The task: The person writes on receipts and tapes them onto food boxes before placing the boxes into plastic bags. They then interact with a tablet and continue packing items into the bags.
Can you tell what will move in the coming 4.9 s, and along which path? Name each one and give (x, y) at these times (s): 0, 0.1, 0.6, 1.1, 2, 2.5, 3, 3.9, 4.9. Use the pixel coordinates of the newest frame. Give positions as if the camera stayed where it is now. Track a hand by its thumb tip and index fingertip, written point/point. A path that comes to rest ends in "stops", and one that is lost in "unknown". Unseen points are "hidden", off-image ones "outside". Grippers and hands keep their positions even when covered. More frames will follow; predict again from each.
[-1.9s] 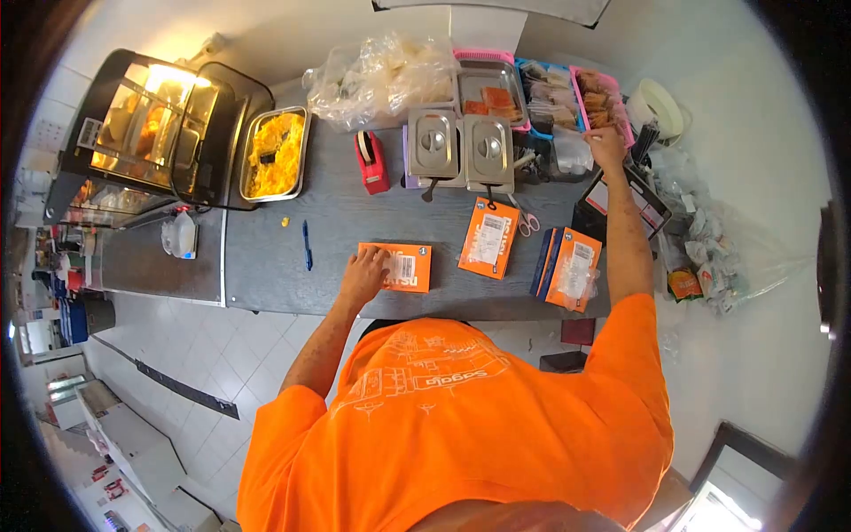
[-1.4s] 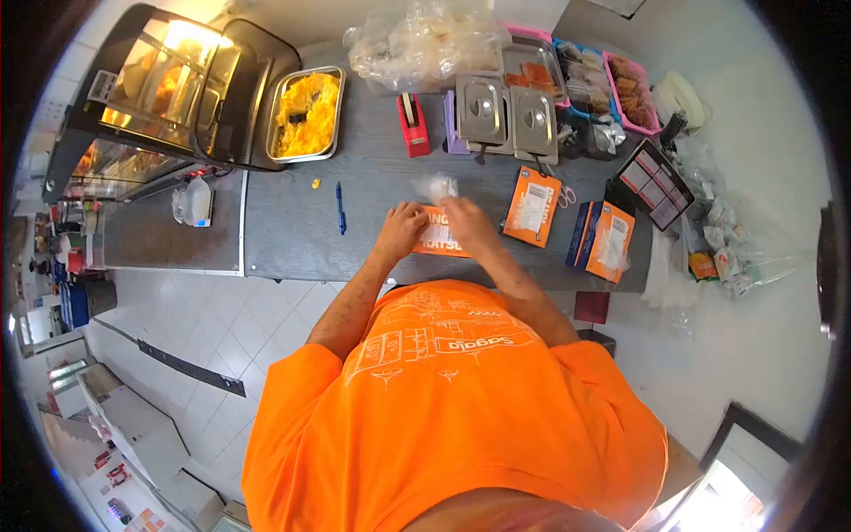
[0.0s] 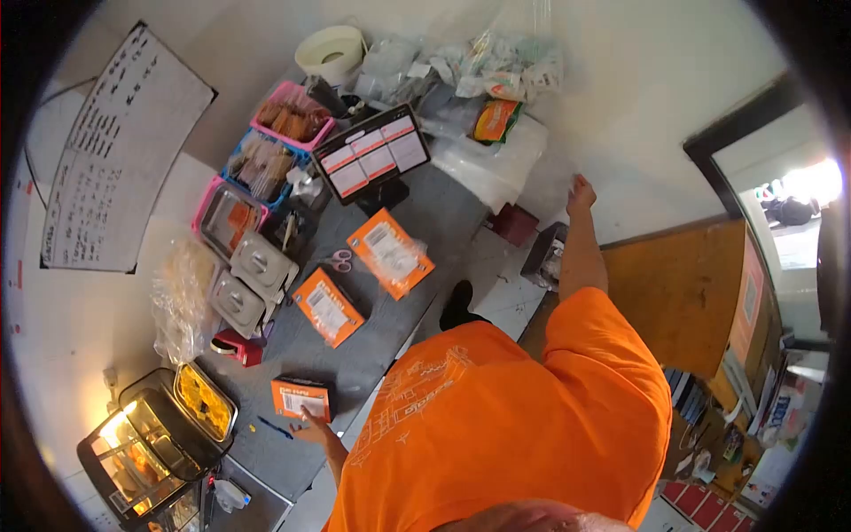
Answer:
clear plastic bag: hidden hidden (499, 164) (527, 155) (495, 290) (401, 280) (383, 317) (344, 376) (336, 359)
left hand: (304, 405)/(291, 419) (299, 401)/(286, 417) (311, 362)/(290, 373) (314, 297)/(301, 290) (389, 284)/(395, 286) (374, 292)/(375, 290) (366, 340)/(371, 329) (360, 380)/(348, 372) (332, 383)/(329, 372)
right hand: (585, 180)/(579, 177) (570, 166)/(562, 166) (538, 153)/(542, 156) (585, 138)/(572, 128) (589, 286)/(582, 276) (428, 244)/(431, 246) (389, 66)/(407, 45) (346, 388)/(360, 373) (371, 370)/(362, 309)

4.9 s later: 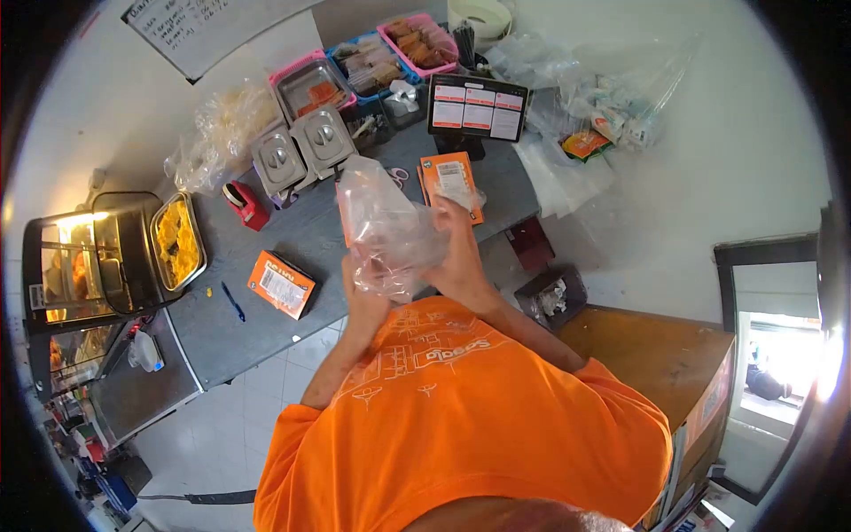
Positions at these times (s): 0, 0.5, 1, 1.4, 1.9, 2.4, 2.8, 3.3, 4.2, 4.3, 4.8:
stack of two orange and blue food boxes: (451, 186) (451, 186) (451, 186) (451, 186) (451, 186) (451, 186) (451, 186) (451, 186) (472, 188) (459, 221) (379, 256)
clear plastic bag: (387, 233) (445, 243) (412, 253) (398, 254) (357, 276) (363, 289) (368, 282) (373, 259) (381, 258) (381, 258) (387, 271)
left hand: (368, 253)/(366, 245) (399, 281)/(398, 284) (325, 286)/(326, 277) (335, 279)/(330, 269) (319, 323)/(321, 318) (308, 305)/(313, 290) (325, 288)/(322, 282) (363, 304)/(358, 283) (394, 169)/(397, 169) (361, 227)/(336, 209) (353, 301)/(353, 294)
right hand: (412, 261)/(444, 199) (481, 201)/(471, 199) (495, 211)/(521, 195) (447, 240)/(444, 207) (436, 270)/(433, 268) (410, 239)/(419, 236) (383, 295)/(356, 269) (390, 286)/(365, 259) (507, 179)/(483, 181) (497, 205)/(473, 202) (408, 256)/(394, 251)

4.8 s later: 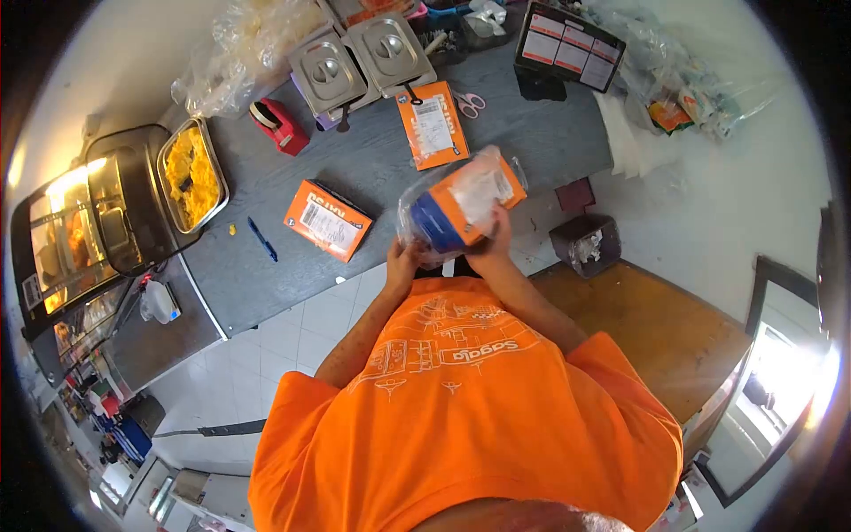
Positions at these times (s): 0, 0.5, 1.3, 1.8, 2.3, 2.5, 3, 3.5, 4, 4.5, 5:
stack of two orange and blue food boxes: (465, 201) (458, 206) (470, 215) (456, 206) (456, 206) (456, 206) (456, 206) (456, 206) (456, 206) (469, 203) (528, 189)
clear plastic bag: (452, 209) (454, 213) (461, 226) (461, 213) (456, 196) (445, 205) (450, 194) (451, 198) (455, 225) (462, 198) (524, 189)
left hand: (415, 242)/(413, 234) (392, 227)/(400, 239) (387, 246)/(377, 217) (420, 243)/(391, 208) (422, 197)/(419, 187) (412, 214)/(415, 204) (414, 224)/(421, 212) (409, 221)/(415, 210) (400, 223)/(394, 205) (454, 210)/(442, 183) (517, 180)/(512, 147)
right hand: (496, 204)/(474, 193) (525, 162)/(537, 153) (536, 164)/(539, 158) (547, 150)/(542, 126) (478, 214)/(482, 150) (461, 228)/(448, 207) (436, 187)/(420, 173) (451, 208)/(431, 182) (519, 221)/(515, 162) (449, 212)/(440, 177) (464, 210)/(457, 191)

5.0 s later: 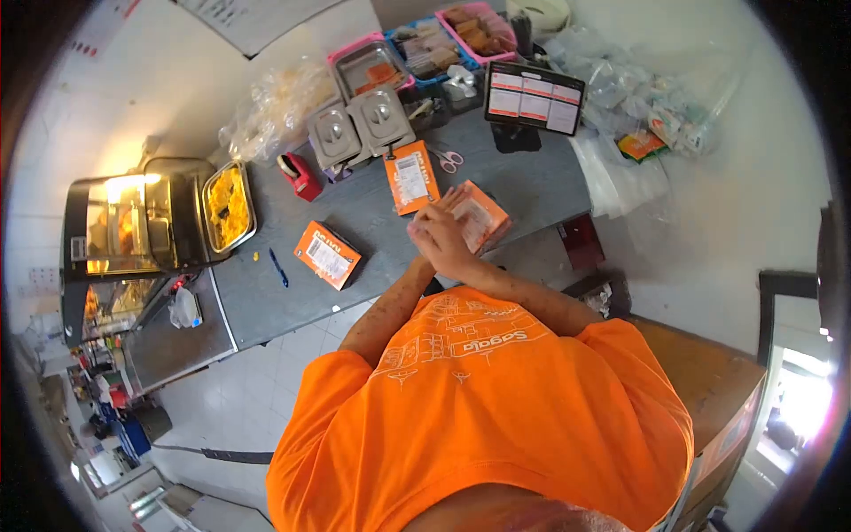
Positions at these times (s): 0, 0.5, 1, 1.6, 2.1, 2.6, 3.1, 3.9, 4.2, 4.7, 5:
stack of two orange and blue food boxes: (471, 219) (518, 193) (402, 221) (433, 223) (509, 203) (512, 201) (512, 201) (512, 201) (512, 201) (512, 201) (537, 187)
clear plastic bag: (465, 219) (483, 192) (370, 232) (426, 234) (503, 205) (509, 209) (505, 208) (502, 205) (502, 204) (507, 196) (532, 193)
thin cable tie: hidden hidden hidden hidden (476, 80) (529, 188) (522, 204) (506, 204) (505, 204) hidden hidden
left hand: (449, 209)/(451, 184) (435, 150)/(458, 139) (352, 208)/(348, 193) (422, 222)/(420, 218) (502, 202)/(502, 202) (495, 205)/(504, 196) (498, 209)/(497, 201) (502, 200)/(505, 206) (505, 202)/(505, 207) (503, 202)/(506, 190) (534, 189)/(534, 182)
right hand: (413, 237)/(409, 223) (538, 208)/(554, 190) (419, 217)/(409, 207) (412, 103)/(413, 102) (484, 72)/(484, 77) (535, 185)/(535, 185) (529, 203)/(527, 205) (513, 204)/(513, 206) (519, 208)/(521, 209) (531, 199)/(535, 199) (545, 163)/(549, 161)

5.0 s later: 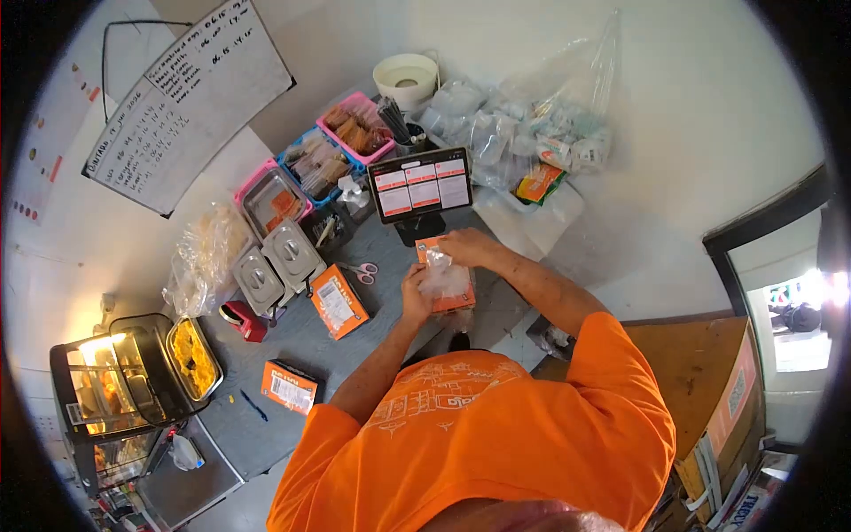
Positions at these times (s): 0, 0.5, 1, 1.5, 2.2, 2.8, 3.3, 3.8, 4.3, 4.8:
stack of two orange and blue food boxes: (447, 274) (463, 258) stops
clear plastic bag: (445, 279) (463, 265) stops
clear plastic bag: hidden (494, 139) (552, 211) (455, 325) (290, 393) (351, 404) (330, 413) (346, 396) (376, 403) (344, 429)
left hand: (441, 282)/(440, 274) (436, 225)/(415, 204) (523, 224)/(527, 218) (456, 326)/(448, 322) (250, 420)/(262, 400) (316, 422)/(326, 439) (304, 424)/(301, 424) (285, 385)/(278, 376) (346, 447)/(350, 450) (303, 447)/(308, 447)
right hand: (445, 251)/(449, 246) (497, 113)/(498, 110) (585, 150)/(580, 145) (447, 319)/(456, 317) (338, 360)/(340, 360) (370, 378)/(372, 375) (374, 415)/(367, 373) (410, 373)/(409, 372) (434, 412)/(428, 410) (384, 391)/(386, 396)

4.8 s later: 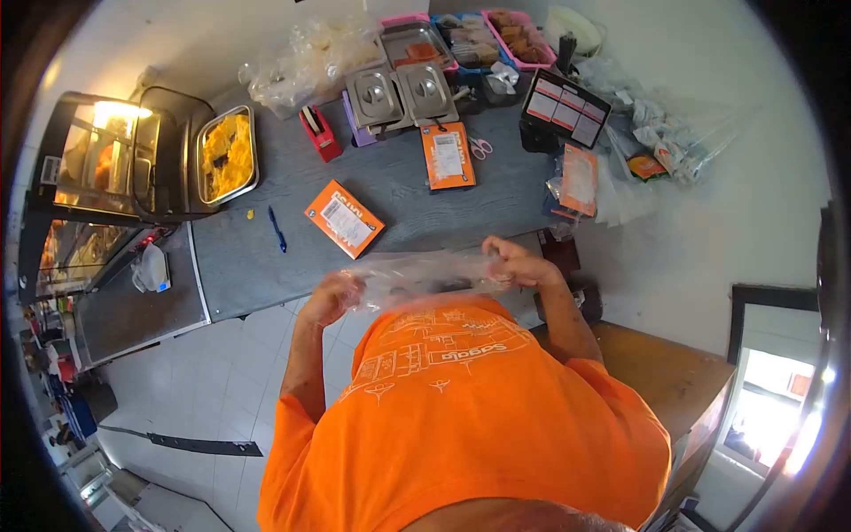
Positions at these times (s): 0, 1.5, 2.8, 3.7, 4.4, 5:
orange food box with receipt: (448, 156) (479, 210) (472, 177) (452, 196) (526, 168) (453, 192)
clear plastic bag: (425, 277) (475, 214) (467, 179) (456, 172) (507, 138) (440, 170)
left hand: (359, 283)/(361, 286) (427, 211)/(435, 211) (402, 172)/(408, 152) (457, 180)/(445, 143) (494, 102)/(512, 115) (441, 179)/(436, 165)
right hand: (494, 250)/(487, 258) (491, 227)/(470, 203) (509, 157)/(509, 142) (449, 185)/(450, 180) (526, 188)/(542, 175) (522, 132)/(548, 118)

